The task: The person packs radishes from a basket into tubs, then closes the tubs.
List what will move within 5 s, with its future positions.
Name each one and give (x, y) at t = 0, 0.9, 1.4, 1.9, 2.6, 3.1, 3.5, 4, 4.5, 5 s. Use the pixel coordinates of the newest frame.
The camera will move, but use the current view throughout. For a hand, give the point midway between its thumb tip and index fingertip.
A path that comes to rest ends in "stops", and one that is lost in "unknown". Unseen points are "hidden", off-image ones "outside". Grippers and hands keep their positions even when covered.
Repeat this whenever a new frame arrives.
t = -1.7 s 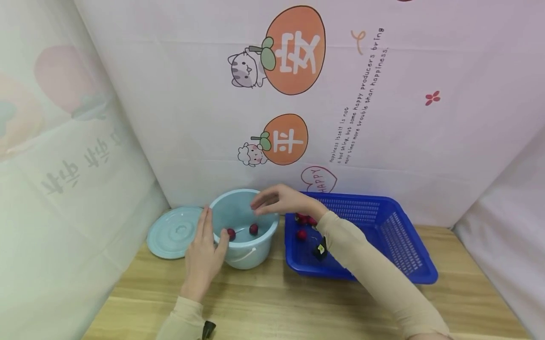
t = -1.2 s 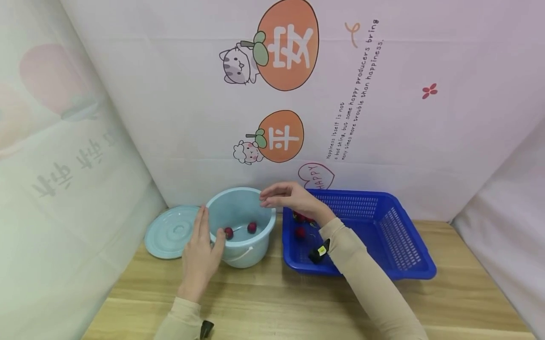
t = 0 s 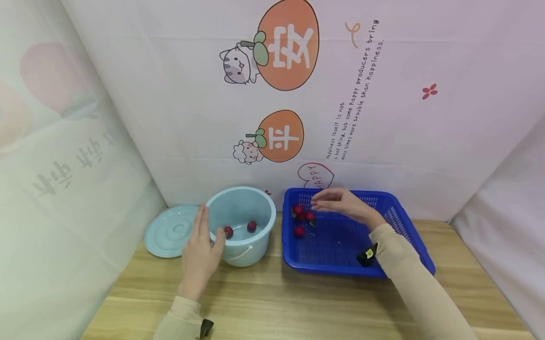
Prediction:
red radish: (299, 230) (299, 230) (297, 231) (297, 231) (321, 184) (334, 180) (318, 184) (266, 190) (246, 199) (242, 208)
right hand: (321, 203) (302, 234) (302, 232) (303, 232) (327, 186) (342, 181) (325, 184) (274, 191) (254, 199) (249, 208)

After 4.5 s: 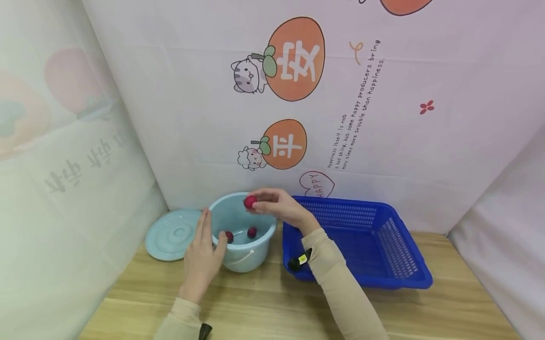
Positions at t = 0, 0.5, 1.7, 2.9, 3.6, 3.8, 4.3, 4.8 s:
right hand: (257, 203) (252, 212) (250, 226) (251, 225) (255, 221) (257, 219) (260, 217) (270, 208)

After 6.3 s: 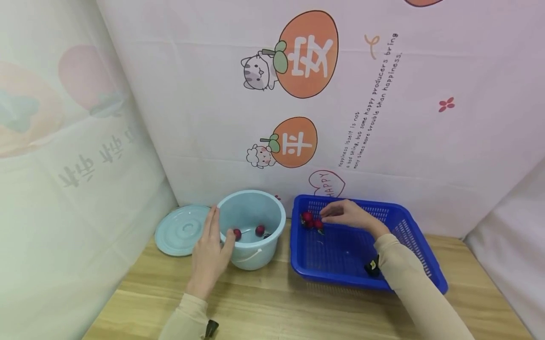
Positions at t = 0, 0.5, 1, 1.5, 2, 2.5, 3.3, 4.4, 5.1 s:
red radish: (318, 225) (318, 225) (319, 224) (318, 229) (321, 229) (322, 228) (325, 196) (275, 202) (262, 205)
right hand: (328, 218) (325, 224) (321, 227) (323, 230) (324, 232) (324, 231) (330, 197) (281, 201) (267, 206)

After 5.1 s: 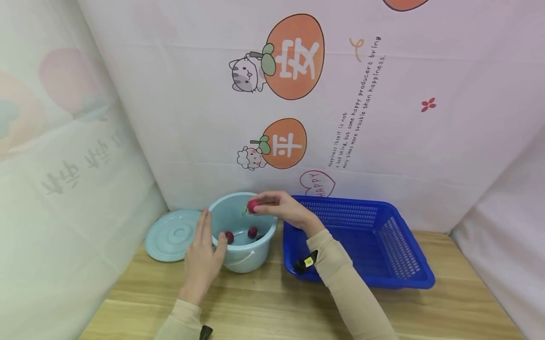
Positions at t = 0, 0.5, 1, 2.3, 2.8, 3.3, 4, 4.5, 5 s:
red radish: (253, 206) (250, 211) (250, 227) hidden hidden hidden hidden hidden hidden
right hand: (258, 207) (254, 213) (255, 230) (251, 225) (253, 225) (258, 216) (259, 212) (293, 206) (319, 205)

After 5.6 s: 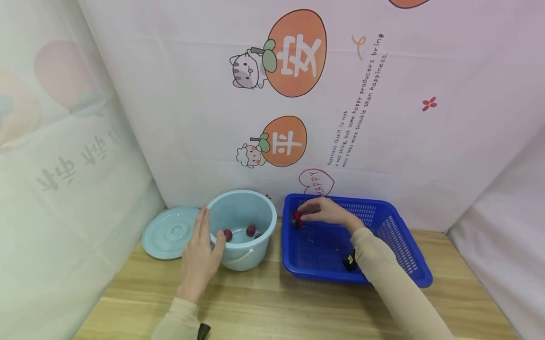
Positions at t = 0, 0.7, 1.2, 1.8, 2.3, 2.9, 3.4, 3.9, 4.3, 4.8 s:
red radish with leafy stem: (297, 216) (298, 217) (299, 214) (300, 200) (298, 188) (278, 196) (257, 204) (254, 214) (255, 216) (242, 233)
right hand: (306, 214) (299, 222) (300, 219) (301, 205) (298, 190) (279, 199) (259, 209) (257, 219) (258, 223) (257, 219)

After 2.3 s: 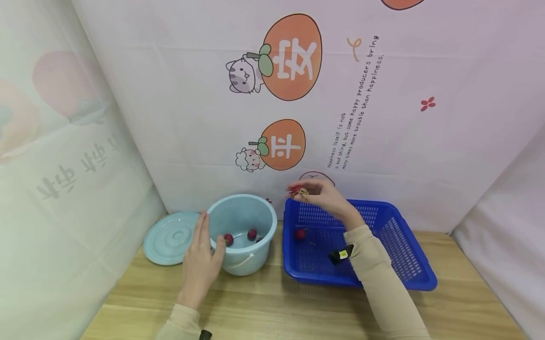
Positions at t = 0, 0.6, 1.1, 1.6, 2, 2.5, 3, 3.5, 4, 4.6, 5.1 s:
red radish with leafy stem: (297, 191) (277, 200) (256, 208) (254, 218) (255, 219) (242, 237) stops
right hand: (297, 193) (278, 202) (258, 212) (256, 223) (258, 227) (257, 222) (259, 219) (280, 198) (293, 203) (317, 206) (307, 218)

